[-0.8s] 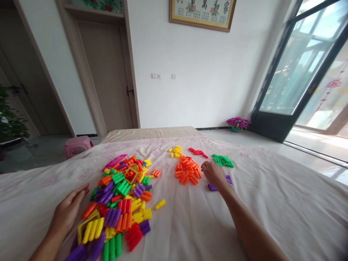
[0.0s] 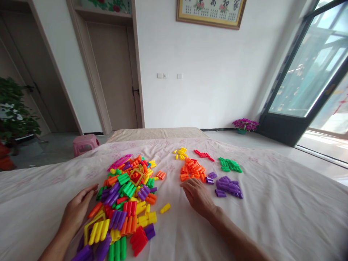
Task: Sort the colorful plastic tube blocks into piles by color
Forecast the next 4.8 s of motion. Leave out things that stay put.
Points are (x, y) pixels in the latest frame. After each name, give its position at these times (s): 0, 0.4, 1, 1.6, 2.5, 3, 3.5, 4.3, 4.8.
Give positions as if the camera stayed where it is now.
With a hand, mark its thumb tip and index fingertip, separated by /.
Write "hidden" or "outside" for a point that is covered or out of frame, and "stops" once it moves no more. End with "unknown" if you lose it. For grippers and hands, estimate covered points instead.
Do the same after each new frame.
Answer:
small orange tube block: (161, 175) (159, 174) (187, 165) hidden hidden hidden hidden hidden hidden
orange double tube block: (151, 199) (151, 199) (151, 199) (151, 197) (183, 168) hidden hidden hidden hidden
purple triple tube block: (144, 193) (144, 193) (144, 193) (144, 193) (144, 193) (148, 197) (198, 172) (211, 177) (211, 177)
yellow single tube: (165, 208) (165, 208) (165, 208) (165, 208) (165, 208) (165, 208) (165, 208) (166, 206) (175, 173)
heap of mixed-color tube blocks: (124, 203) (124, 203) (124, 203) (124, 203) (124, 203) (124, 203) (124, 205) (123, 188) (125, 188)
left hand: (94, 190)/(97, 186) (94, 189)/(98, 186) (95, 187)/(99, 184) (96, 185)/(100, 183) (97, 185)/(100, 183) (98, 185)/(102, 183) (101, 208)/(109, 192) (145, 209)/(158, 197) (107, 177)/(111, 167)
right hand: (184, 187)/(179, 188) (159, 177)/(159, 174) (189, 169)/(186, 161) (148, 203)/(153, 196) (181, 168)/(178, 166) (150, 200)/(151, 192) (199, 167)/(198, 168) (172, 210)/(169, 198) (178, 177)/(177, 175)

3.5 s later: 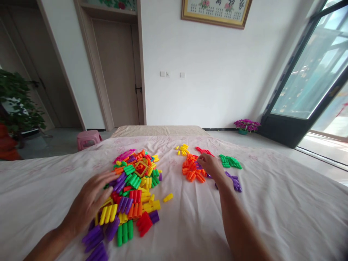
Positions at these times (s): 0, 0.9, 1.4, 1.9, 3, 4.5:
purple triple tube block: (200, 165) (212, 172) stops
yellow single tube: (168, 197) (170, 195) (178, 166) (178, 148) hidden hidden
heap of mixed-color tube blocks: (130, 194) (129, 179) stops
left hand: (111, 194)/(117, 181) (150, 198)/(162, 187) (116, 167)/(119, 159) (105, 174)/(108, 174) (103, 171)/(107, 171) (100, 169)/(103, 168)
right hand: (200, 161)/(199, 162) (175, 199)/(172, 189) (181, 171)/(179, 169) (180, 154)/(177, 150) (175, 149)/(177, 145) (160, 151)/(159, 151)

